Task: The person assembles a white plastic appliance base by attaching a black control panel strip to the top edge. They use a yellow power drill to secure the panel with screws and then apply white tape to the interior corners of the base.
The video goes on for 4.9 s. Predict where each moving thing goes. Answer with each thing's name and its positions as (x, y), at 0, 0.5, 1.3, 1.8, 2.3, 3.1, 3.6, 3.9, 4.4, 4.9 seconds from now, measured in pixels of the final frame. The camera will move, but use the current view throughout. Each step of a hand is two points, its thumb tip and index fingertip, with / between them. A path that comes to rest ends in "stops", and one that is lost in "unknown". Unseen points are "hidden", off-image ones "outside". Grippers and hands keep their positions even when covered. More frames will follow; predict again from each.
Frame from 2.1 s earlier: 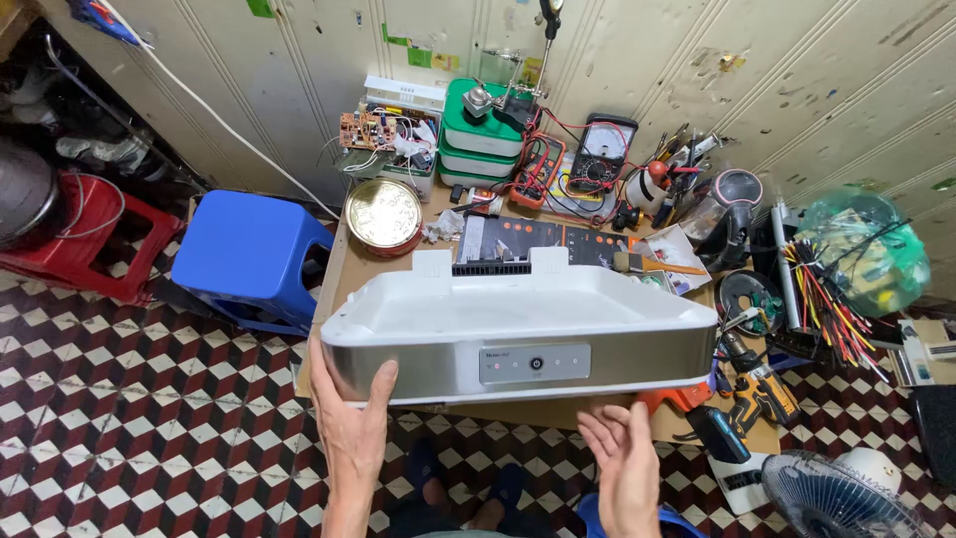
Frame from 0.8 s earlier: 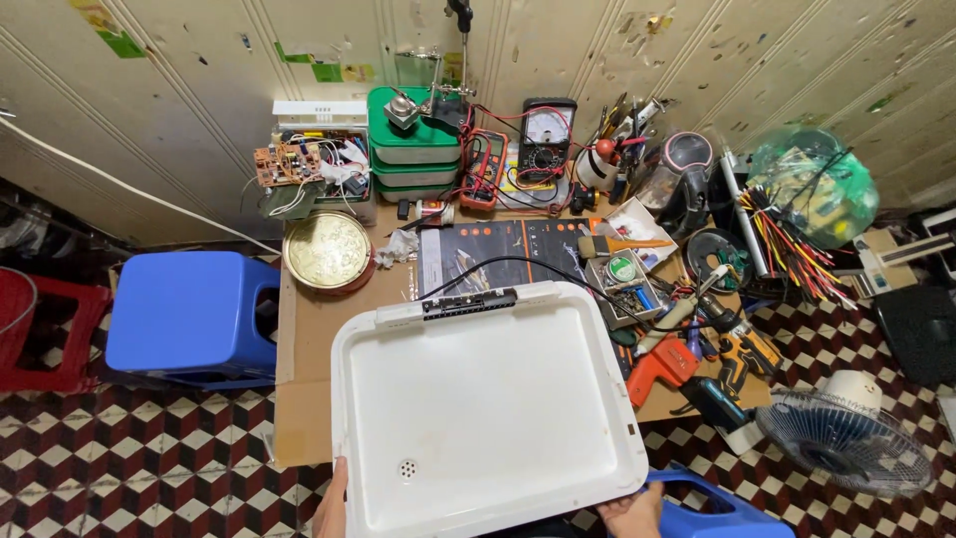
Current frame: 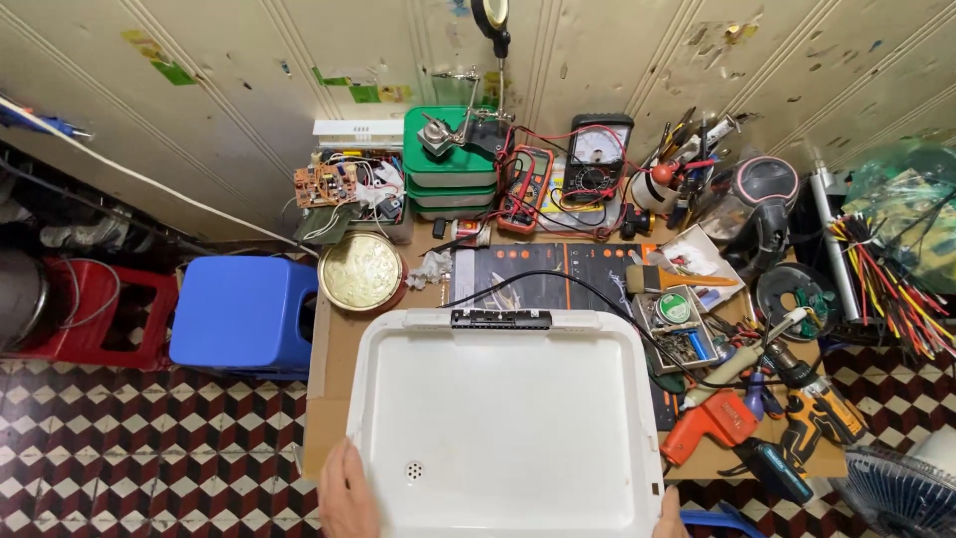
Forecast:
white plastic appliance base: (503, 427) (502, 425) (496, 387) (498, 392) (510, 398) (507, 410) (504, 409) (500, 414) (500, 414) (494, 432)
left hand: (350, 453)/(342, 440) (449, 320)/(451, 298) (491, 299)/(498, 288) (511, 282)/(519, 289) (468, 289)/(467, 282) (465, 333)/(470, 309) (491, 343)/(495, 310) (539, 340)/(541, 309) (440, 370)/(447, 339) (335, 501)/(350, 496)

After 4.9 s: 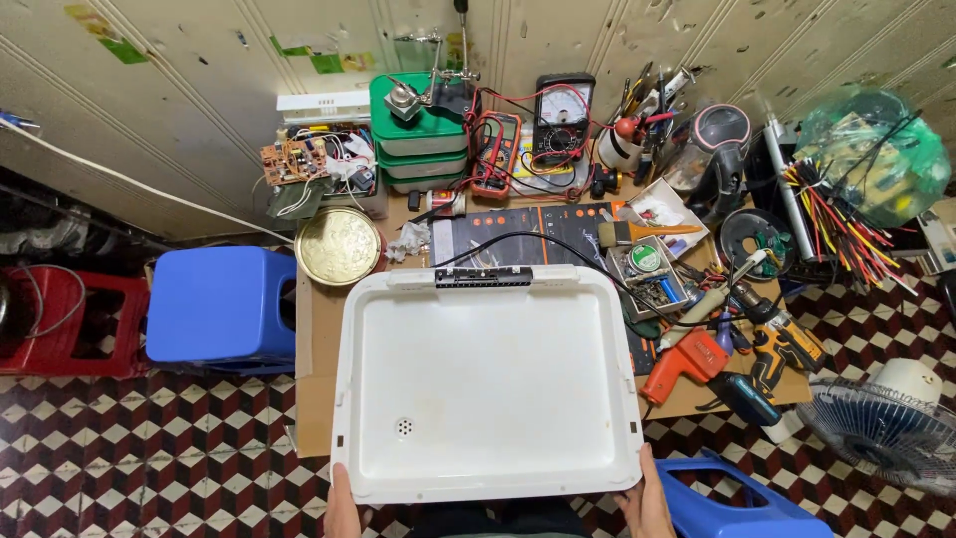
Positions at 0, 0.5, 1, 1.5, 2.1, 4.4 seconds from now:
white plastic appliance base: (487, 384) (503, 350) (491, 364) (497, 354) (502, 354) (495, 365)
left hand: (335, 464)/(349, 462) (356, 458)/(325, 439) (373, 444)/(283, 414) (377, 440)/(288, 410) (379, 436)/(290, 408) (417, 428)/(387, 407)
right hand: (649, 447)/(628, 445) (691, 417)/(664, 410) (650, 416)/(662, 386) (526, 419)/(554, 386) (521, 416)/(555, 385) (631, 373)/(655, 350)

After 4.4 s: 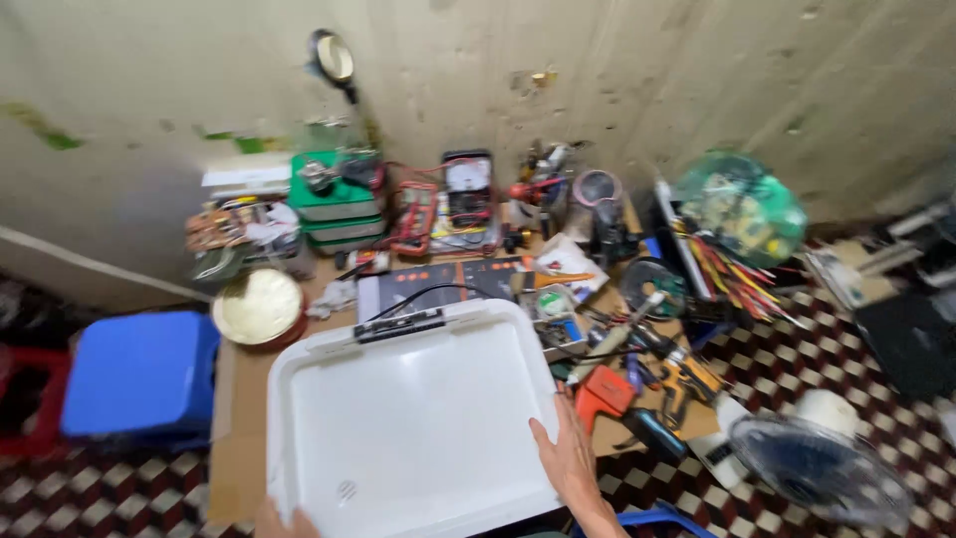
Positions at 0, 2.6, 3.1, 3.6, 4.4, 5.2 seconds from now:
white plastic appliance base: (418, 429) (429, 396) stops
white plastic cover strip: hidden (248, 167) (267, 173) (227, 214) (346, 289) (423, 408)
left hand: (335, 503)/(305, 482) (247, 166)/(256, 175) (258, 171)/(266, 176) (209, 215)/(222, 202) (317, 292)/(352, 274) (403, 408)/(411, 410)

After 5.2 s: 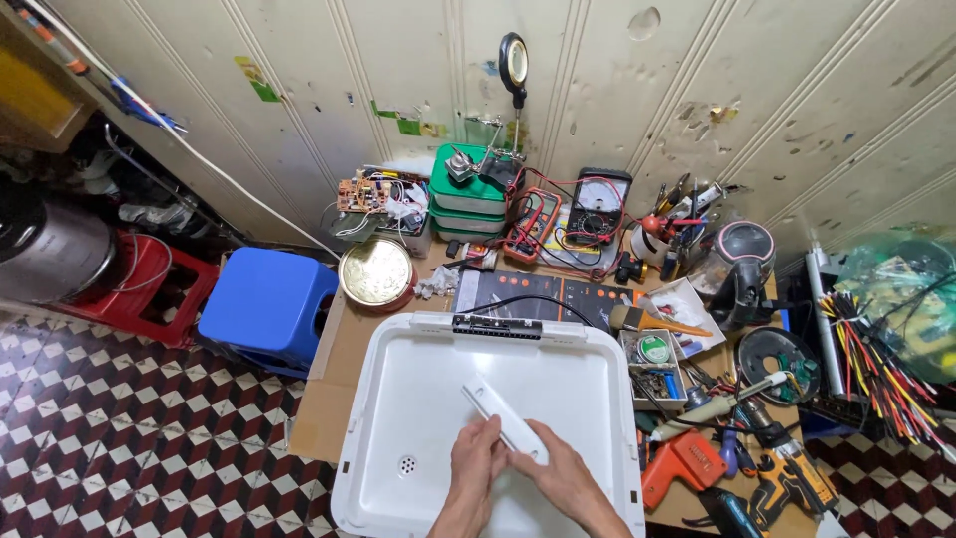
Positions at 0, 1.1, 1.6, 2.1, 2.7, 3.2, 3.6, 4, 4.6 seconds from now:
white plastic appliance base: (490, 433) (490, 433) (498, 432) (505, 432) (509, 428) (511, 457) (501, 431) (507, 380) (512, 364)
white plastic cover strip: (505, 421) (659, 346) (660, 338) stops
left hand: (490, 418)/(494, 421) (432, 443)/(414, 432) (345, 458)/(326, 449) (367, 462)/(341, 444) (363, 469)/(337, 447) (390, 398)/(371, 384) (362, 373)/(348, 356) (352, 348)/(336, 334) (351, 350)/(331, 323)
right hand: (518, 452)/(524, 423) (658, 381)/(691, 362) (625, 441)/(648, 427) (609, 444)/(627, 434) (608, 444)/(623, 434) (617, 433)/(627, 428) (625, 418)/(633, 413) (636, 400)/(647, 395) (637, 387)/(648, 379)

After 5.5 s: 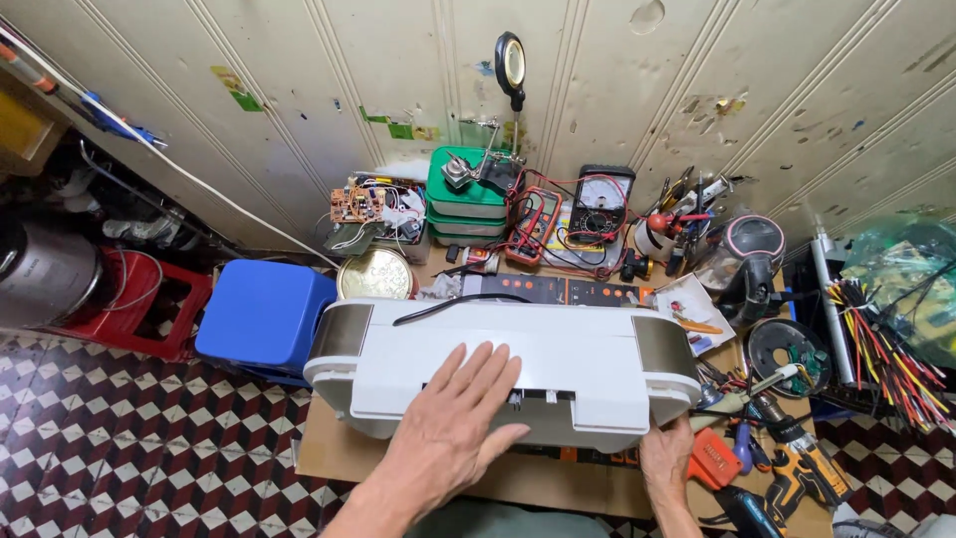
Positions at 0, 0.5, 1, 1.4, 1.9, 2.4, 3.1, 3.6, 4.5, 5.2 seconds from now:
white plastic appliance base: (502, 374) (503, 385) (490, 403) (449, 393) (459, 390) (465, 379) (470, 365) (479, 353) (497, 437) (506, 406)
left hand: (520, 428)/(510, 359) (466, 441)/(472, 403) (411, 460)/(421, 432) (402, 430)/(410, 401) (448, 361)/(456, 329) (456, 311)/(446, 300) (443, 297)/(472, 276) (460, 276)/(477, 269) (480, 305)/(484, 305) (464, 302)/(473, 302)
right hand: (641, 406)/(651, 394) (640, 421)/(643, 414) (653, 464)/(675, 438) (568, 459)/(596, 416) (537, 390)/(562, 331) (555, 348)/(551, 293) (575, 358)/(590, 304) (518, 446)/(515, 454) outside (554, 503)/(551, 524)

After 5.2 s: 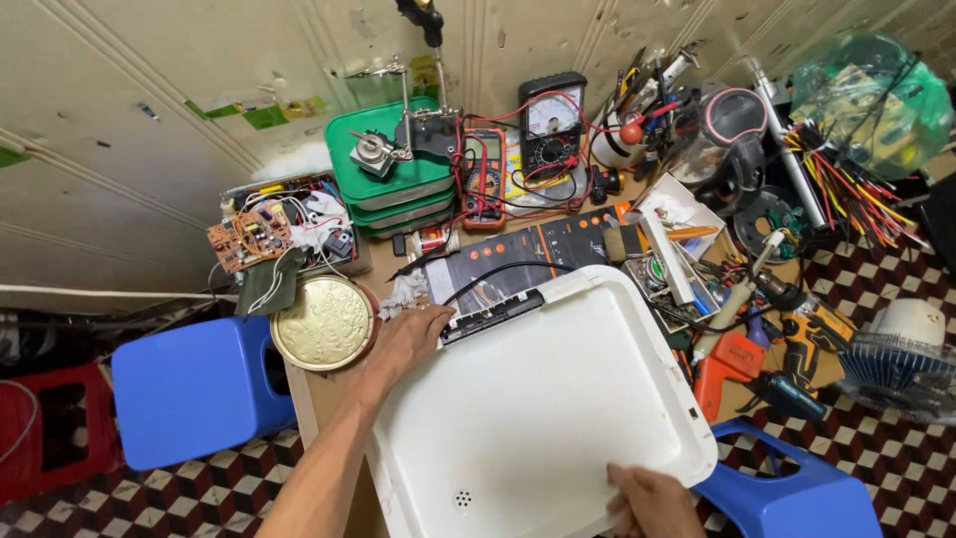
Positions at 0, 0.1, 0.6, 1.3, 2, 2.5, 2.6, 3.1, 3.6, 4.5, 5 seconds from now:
white plastic appliance base: (538, 415) (541, 413) (518, 406) (518, 396) (512, 395) (518, 392) (521, 391) (523, 393) (522, 397) (515, 382) (511, 385)
white plastic cover strip: (666, 257) (666, 257) (666, 257) (666, 257) (666, 257) (666, 257) (666, 257) (666, 257) (666, 257) (666, 257) (637, 256)
left hand: (442, 318)/(451, 310) (445, 320)/(452, 312) (456, 319)/(450, 322) (463, 317)/(448, 334) (463, 315)/(449, 333) (465, 312)/(454, 321) (467, 310)/(459, 317) (474, 311)/(467, 315) (468, 312)/(458, 321) (455, 313)/(442, 318) (450, 312)/(437, 313)
right hand: (610, 472)/(611, 488) (612, 402)/(609, 402) (495, 308)/(497, 296) (496, 303)/(512, 302) (496, 302)/(512, 304) (497, 303)/(516, 302) (497, 302)/(516, 301) (495, 305)/(514, 305) (494, 303)/(514, 305) (596, 283)/(593, 273) (652, 278)/(668, 259)

